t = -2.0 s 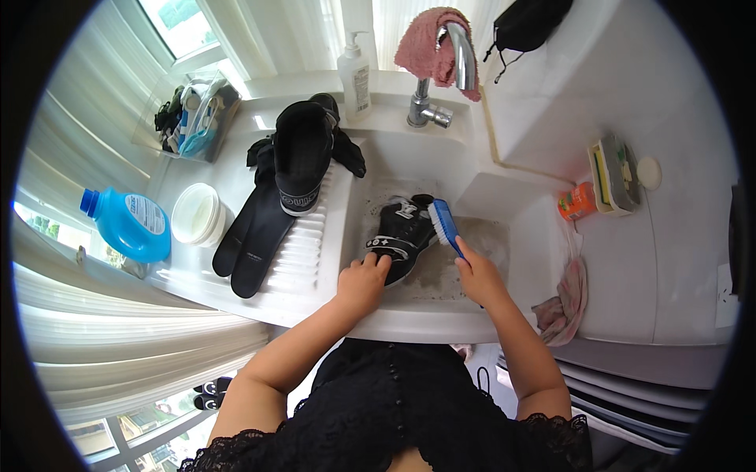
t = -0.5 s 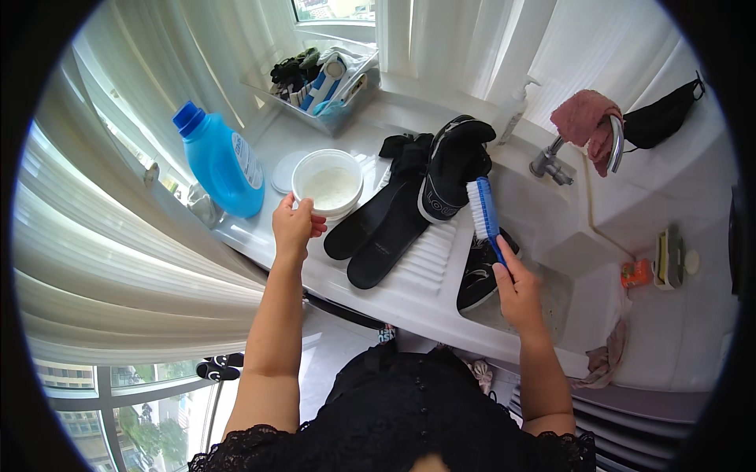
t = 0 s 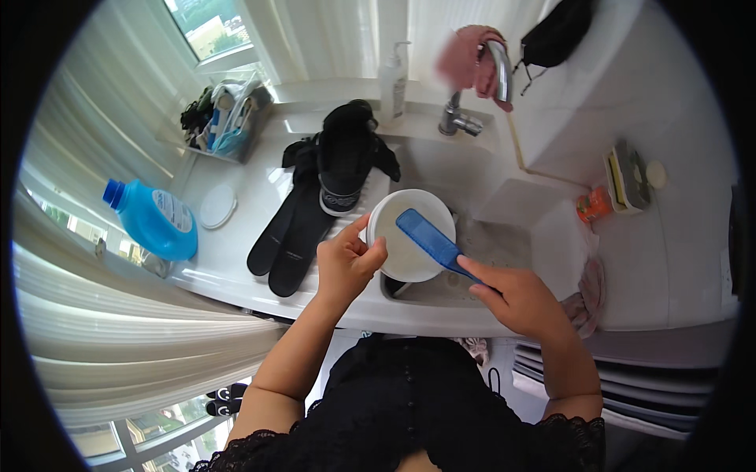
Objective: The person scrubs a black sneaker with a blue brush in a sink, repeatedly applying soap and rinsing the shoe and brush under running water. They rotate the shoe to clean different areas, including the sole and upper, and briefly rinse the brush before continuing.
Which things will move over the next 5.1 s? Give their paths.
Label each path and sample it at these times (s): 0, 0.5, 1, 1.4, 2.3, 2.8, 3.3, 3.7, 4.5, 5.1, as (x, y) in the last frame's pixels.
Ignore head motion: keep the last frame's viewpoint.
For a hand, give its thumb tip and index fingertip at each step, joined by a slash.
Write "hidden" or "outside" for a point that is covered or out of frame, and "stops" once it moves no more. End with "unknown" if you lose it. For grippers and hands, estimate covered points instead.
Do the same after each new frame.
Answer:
black sneaker with patterned strap: (395, 284) (395, 284) (395, 284) (395, 284) (420, 234) (440, 231) (436, 227) (443, 226) (441, 229) (443, 237)
blue scrub brush: (436, 245) (460, 253) (489, 234) (473, 234) (458, 253) (460, 237) (467, 227) (428, 231) (466, 225) (450, 242)
white plastic tub of cleaning paste: (411, 235) (447, 235) (395, 204) (227, 181) (251, 192) stops
left hand: (381, 241)/(371, 217) (433, 237)/(423, 209) (359, 205)/(354, 194) (200, 199)/(209, 201) (419, 289)/(400, 273) (407, 252)/(421, 240) (418, 237)/(377, 207) (409, 253)/(394, 211) (415, 256)/(394, 222) (414, 266)/(399, 230)
right hand: (476, 285)/(464, 253) (492, 282)/(476, 262) (528, 254)/(497, 247) (509, 252)/(483, 244) (485, 267)/(470, 257) (482, 273)/(475, 251) (482, 265)/(478, 244) (452, 267)/(444, 245) (479, 265)/(475, 243) (477, 271)/(471, 250)

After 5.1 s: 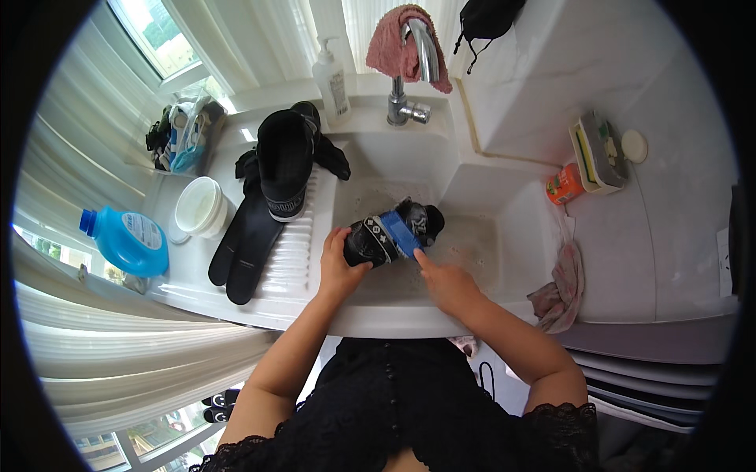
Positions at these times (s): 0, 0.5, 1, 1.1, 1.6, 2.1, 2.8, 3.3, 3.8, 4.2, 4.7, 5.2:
black sneaker with patterned strap: (391, 234) (392, 237) (394, 240) (396, 244) (397, 248) (402, 250) (401, 248) (408, 254) (403, 244) (404, 240) (402, 234) (399, 233)
blue scrub brush: (404, 237) (416, 246) (432, 243) (396, 242) (410, 238) (454, 242) (427, 251) (453, 248) (424, 240) (457, 223) (388, 240) (416, 230)
left hand: (368, 264)/(348, 229) (367, 265)/(352, 227) (369, 264)/(347, 225) (368, 265)/(351, 227) (366, 267)/(358, 231) (364, 265)/(361, 235) (364, 264)/(357, 236) (371, 269)/(374, 239) (373, 266)/(356, 235) stops
right hand: (435, 265)/(428, 243) (453, 276)/(441, 254) (475, 271)/(457, 253) (442, 276)/(425, 256) (434, 270)/(427, 250) (460, 268)/(456, 251) (457, 281)/(448, 262) (463, 284)/(455, 263) (453, 277)/(444, 254) (468, 258)/(462, 236) (422, 275)/(412, 252) (451, 259)/(440, 236)

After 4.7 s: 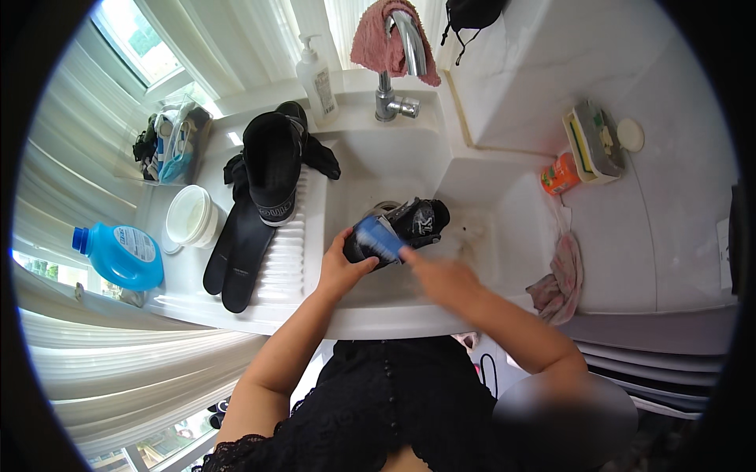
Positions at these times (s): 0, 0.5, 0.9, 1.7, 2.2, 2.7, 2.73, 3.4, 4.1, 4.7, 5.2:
black sneaker with patterned strap: (397, 232) (394, 232) (391, 222) (383, 220) (384, 219) (363, 234) (356, 238) (353, 255) (362, 238) (374, 232) (381, 232)
blue scrub brush: (383, 240) (410, 228) (401, 233) (413, 228) (409, 234) (402, 188) (394, 185) (187, 215) (355, 197) (411, 246) (412, 247)
left hand: (374, 261)/(350, 230) (368, 253)/(345, 233) (374, 258)/(351, 238) (372, 247)/(359, 242) (362, 244)/(355, 239) (366, 265)/(343, 247) (362, 269)/(339, 249) (362, 281)/(339, 251) (364, 253)/(344, 227) (349, 234)/(356, 205) (348, 204)/(351, 201)
right hand: (418, 274)/(407, 251) (447, 256)/(435, 232) (427, 276)/(418, 248) (433, 268)/(423, 243) (436, 275)/(424, 249) (439, 233)/(428, 203) (434, 230)/(422, 200) (203, 200)/(206, 200) (415, 217)/(385, 197) (444, 286)/(436, 262) (436, 287)/(429, 260)

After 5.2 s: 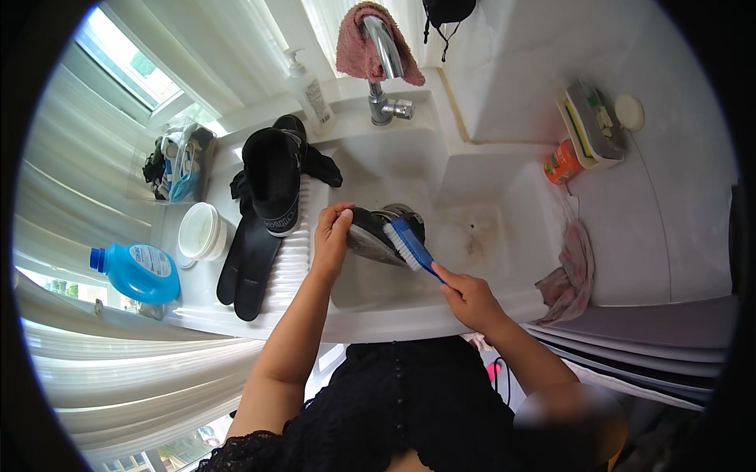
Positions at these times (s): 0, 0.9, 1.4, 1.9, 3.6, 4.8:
black sneaker with patterned strap: (383, 235) (407, 243) (391, 250) (356, 245) (376, 235) (404, 248)
blue scrub brush: (412, 248) (398, 202) (390, 224) (382, 216) (430, 232) (436, 234)
left hand: (347, 210)/(351, 206) (397, 244)/(378, 193) (364, 242)/(364, 203) (333, 249)/(317, 215) (331, 235)/(325, 195) (375, 241)/(363, 205)
right hand: (439, 286)/(430, 260) (435, 259)/(423, 229) (435, 263)/(422, 236) (423, 261)/(409, 234) (482, 272)/(465, 247) (454, 261)/(447, 240)

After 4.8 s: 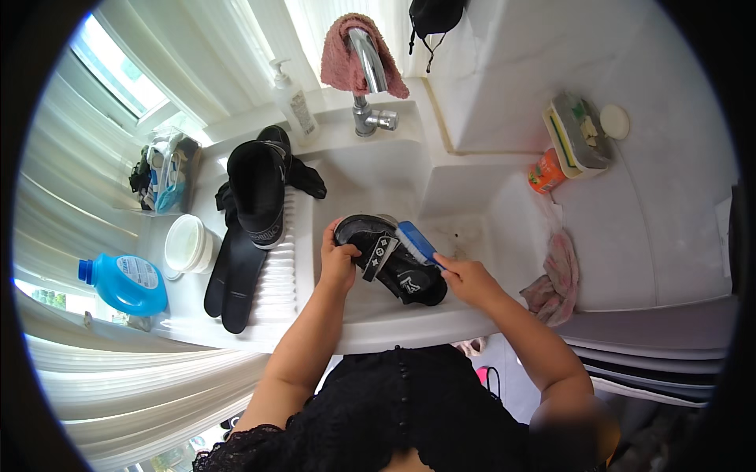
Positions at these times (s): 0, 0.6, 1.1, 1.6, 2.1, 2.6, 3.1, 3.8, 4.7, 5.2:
black sneaker with patterned strap: (389, 260) (386, 256) (387, 258) (388, 254) (367, 256) (344, 263) (328, 274) (325, 276) (327, 273) (338, 269)
blue scrub brush: (419, 245) (419, 236) (386, 236) (411, 229) (353, 141) (364, 131) (366, 156) (370, 184) (446, 195) (381, 190)
left hand: (359, 253)/(347, 217) (355, 250)/(346, 213) (360, 251)/(352, 213) (360, 248)/(350, 212) (347, 260)/(337, 217) (323, 270)/(306, 229) (298, 284)/(275, 238) (300, 290)/(277, 246) (303, 288)/(281, 245) (318, 277)/(305, 231)
right hand: (438, 272)/(431, 251) (430, 271)/(424, 250) (414, 275)/(407, 250) (434, 258)/(429, 236) (402, 150)/(398, 145) (402, 133)/(396, 130) (374, 163)/(372, 190) (373, 201)/(378, 211) (460, 217)/(450, 226) (399, 222)/(394, 222)

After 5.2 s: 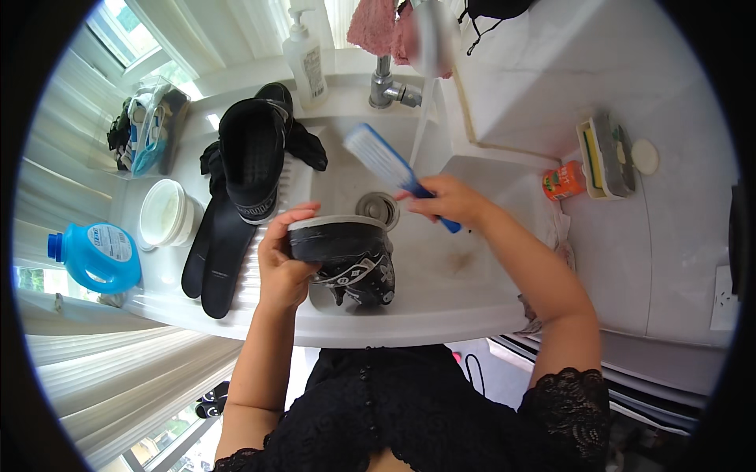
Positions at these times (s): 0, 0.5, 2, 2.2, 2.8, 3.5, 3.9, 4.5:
black sneaker with patterned strap: (344, 258) (357, 254) (335, 246) (328, 251) (324, 255) (328, 252) (332, 251) (348, 248)
blue scrub brush: (396, 171) (331, 186) (282, 188) (273, 195) (270, 200) (276, 199) (282, 198) (297, 184)
left hand: (318, 266)/(308, 211) (333, 255)/(342, 189) (306, 258)/(281, 187) (297, 266)/(270, 193) (290, 269)/(260, 198) (304, 259)/(272, 201) (305, 262)/(277, 200) (317, 250)/(309, 179)
right hand: (412, 209)/(404, 208) (397, 150)/(380, 160) (388, 258)/(403, 223) (363, 281)/(357, 252) (363, 241)/(349, 226) (370, 245)/(379, 211) (361, 254)/(370, 214) (402, 237)/(402, 221)

